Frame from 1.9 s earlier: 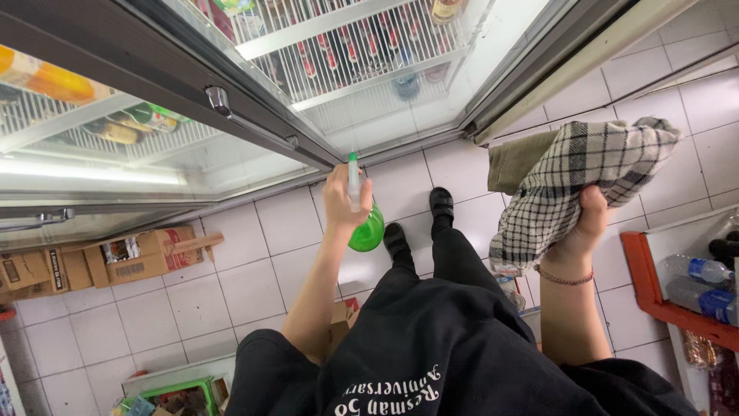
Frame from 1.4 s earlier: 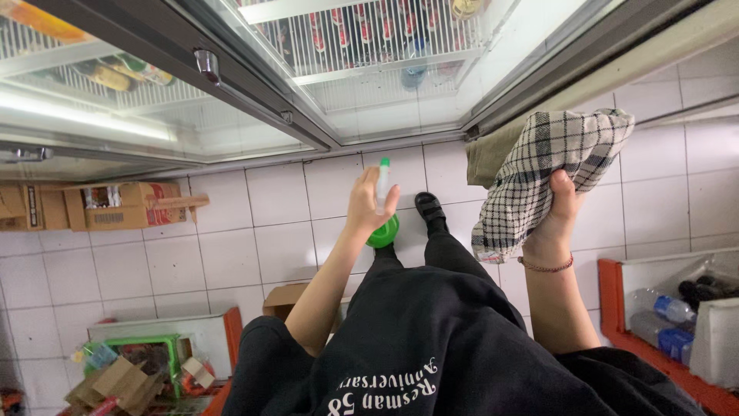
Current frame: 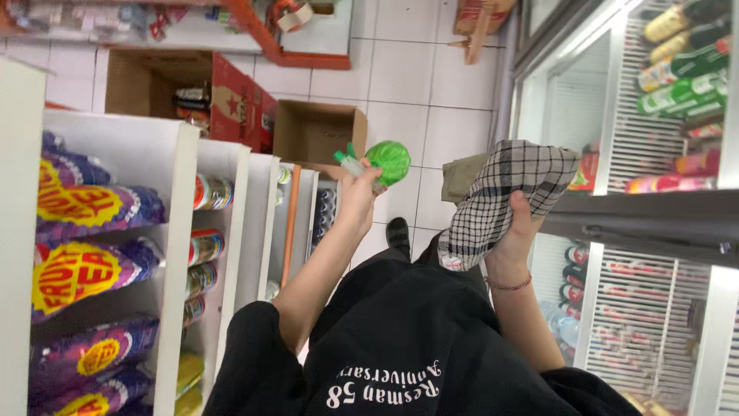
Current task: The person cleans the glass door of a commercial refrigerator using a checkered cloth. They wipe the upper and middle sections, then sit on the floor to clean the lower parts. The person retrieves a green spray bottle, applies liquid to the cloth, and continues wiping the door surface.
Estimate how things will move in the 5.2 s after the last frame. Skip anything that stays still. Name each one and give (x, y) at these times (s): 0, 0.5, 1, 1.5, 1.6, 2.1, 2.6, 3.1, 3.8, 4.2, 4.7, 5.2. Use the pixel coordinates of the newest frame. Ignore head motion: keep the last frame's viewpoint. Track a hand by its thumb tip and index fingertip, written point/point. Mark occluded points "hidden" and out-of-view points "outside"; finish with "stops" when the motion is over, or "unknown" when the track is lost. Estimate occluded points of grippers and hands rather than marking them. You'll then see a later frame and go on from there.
green spray bottle: (382, 163) (309, 139) (261, 97) (212, 137) (209, 139) (217, 144) (221, 168) stops
checkered cloth: (503, 192) (425, 90) (386, 44) (349, 66) (344, 68) (333, 87) (336, 102) (275, 112) (182, 141) (178, 141) (186, 136) (186, 136)
olive green cloth: (462, 177) (389, 107) (362, 76) (335, 100) (329, 103) (319, 124) (331, 144) (284, 211) (281, 231) (268, 221) (258, 201) (373, 144)
left hand: (379, 174)/(370, 166) (322, 183)/(314, 177) (318, 168)/(308, 168) (289, 163)/(280, 168) (282, 162)/(273, 167) (274, 167)/(273, 165) (328, 145)/(323, 130) (288, 232)/(281, 214) (274, 253)/(272, 233) (259, 242)/(264, 237) (236, 214)/(253, 203) (360, 194)/(369, 165)
right hand: (516, 193)/(518, 172) (432, 81)/(422, 73) (383, 38)/(375, 21) (347, 62)/(335, 49) (341, 63)/(330, 54) (328, 84)/(315, 79) (330, 96)/(318, 99) (269, 83)/(262, 99) (201, 148)/(205, 148) (206, 146)/(214, 155) (243, 137)/(241, 155) (411, 145)/(398, 130)

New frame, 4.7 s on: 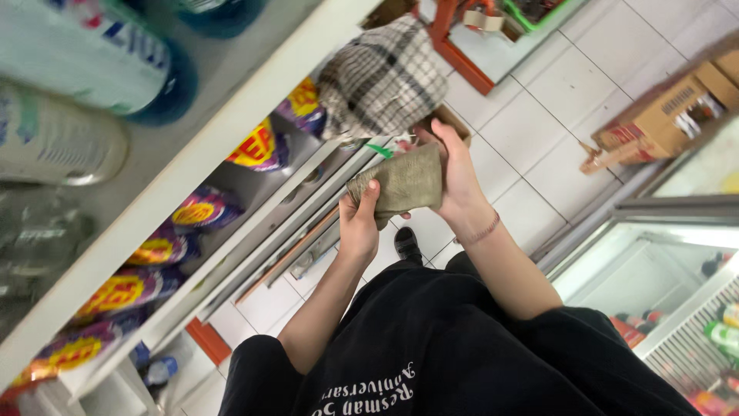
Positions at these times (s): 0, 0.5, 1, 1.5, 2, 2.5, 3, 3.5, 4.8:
olive green cloth: (398, 183) (557, 230) outside outside hidden hidden hidden hidden hidden
left hand: (375, 181)/(391, 180) (517, 263)/(543, 245) outside outside unknown
right hand: (439, 126)/(411, 131) (585, 255)/(579, 231) outside outside unknown

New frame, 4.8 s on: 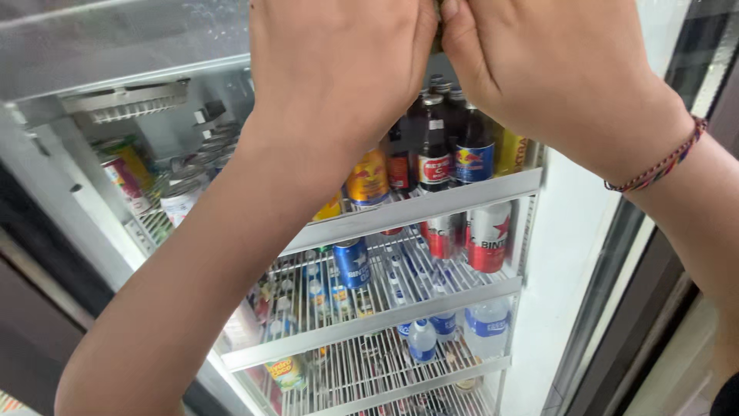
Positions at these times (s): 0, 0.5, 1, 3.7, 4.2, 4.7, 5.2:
olive green cloth: (439, 23) (567, 70) (664, 106) hidden outside (218, 354) outside

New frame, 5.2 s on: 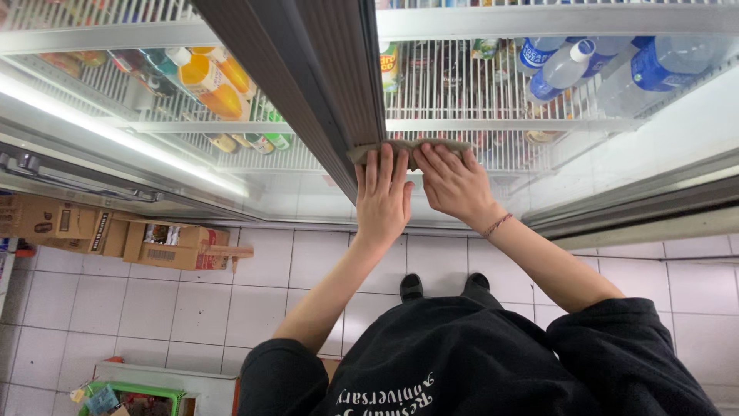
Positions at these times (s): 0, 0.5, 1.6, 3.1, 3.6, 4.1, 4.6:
olive green cloth: (410, 151) (571, 47) (596, 155) (674, 162) outside (582, 198) (636, 133)
left hand: (413, 182)/(404, 151) (539, 73)/(550, 29) (585, 177)/(600, 152) (663, 196)/(677, 164) outside (563, 219)/(576, 196) (590, 166)/(627, 140)
right hand: (428, 174)/(419, 148) (581, 91)/(594, 44) (594, 174)/(611, 149) (666, 182)/(687, 160) outside (564, 217)/(581, 196) (582, 159)/(650, 140)

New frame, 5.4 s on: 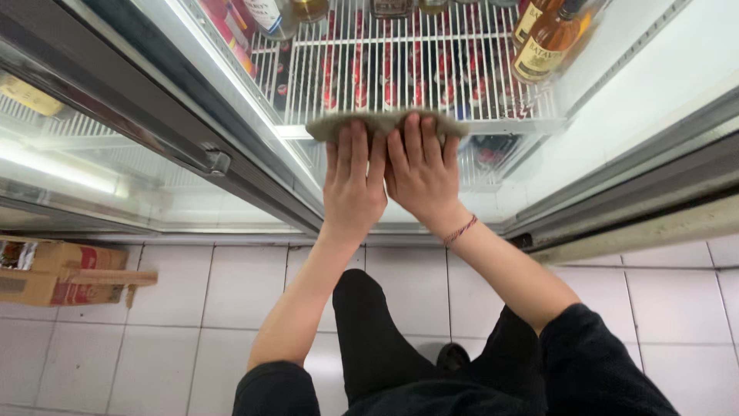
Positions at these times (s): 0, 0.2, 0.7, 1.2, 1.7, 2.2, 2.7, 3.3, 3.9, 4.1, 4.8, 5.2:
olive green cloth: (387, 126) (390, 175) (394, 98) (231, 32) (330, 188) (372, 133) (424, 164) (464, 187) (484, 197) (489, 200) (508, 209) (576, 140)
left hand: (379, 163)/(378, 133) (389, 201)/(385, 178) (381, 144)/(380, 110) (239, 56)/(195, 4) (339, 204)/(324, 186) (387, 162)/(370, 140) (536, 100)/(567, 63) (459, 206)/(463, 187) unknown
right hand: (388, 156)/(396, 128) (394, 199)/(398, 175) (386, 141)/(405, 99) unknown

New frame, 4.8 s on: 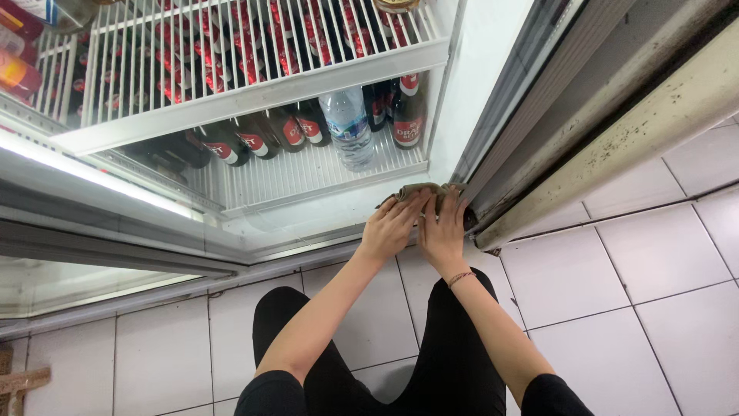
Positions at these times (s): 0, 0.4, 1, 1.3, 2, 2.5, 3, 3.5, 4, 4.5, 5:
olive green cloth: (425, 194) (443, 58) (339, 224) (329, 226) (274, 200) (308, 256) (280, 258) (248, 260) (136, 214) (210, 261) (244, 268)
left hand: (413, 215)/(424, 193) (413, 118)/(427, 77) (329, 244)/(331, 222) (338, 247)/(328, 226) (274, 229)/(266, 205) (320, 273)/(308, 254) (189, 196)/(158, 169) (258, 280)/(245, 261) (154, 242)/(136, 221) (223, 280)/(211, 262) (263, 279)/(239, 266)
right hand: (423, 218)/(434, 193) (425, 108)/(454, 61) (359, 237)/(348, 221) (350, 246)/(341, 225) (294, 217)/(285, 199) (321, 274)/(312, 254) (189, 190)/(184, 158) (269, 277)/(255, 260) (167, 251)/(152, 221) (238, 278)/(220, 260) (275, 302)/(260, 294)

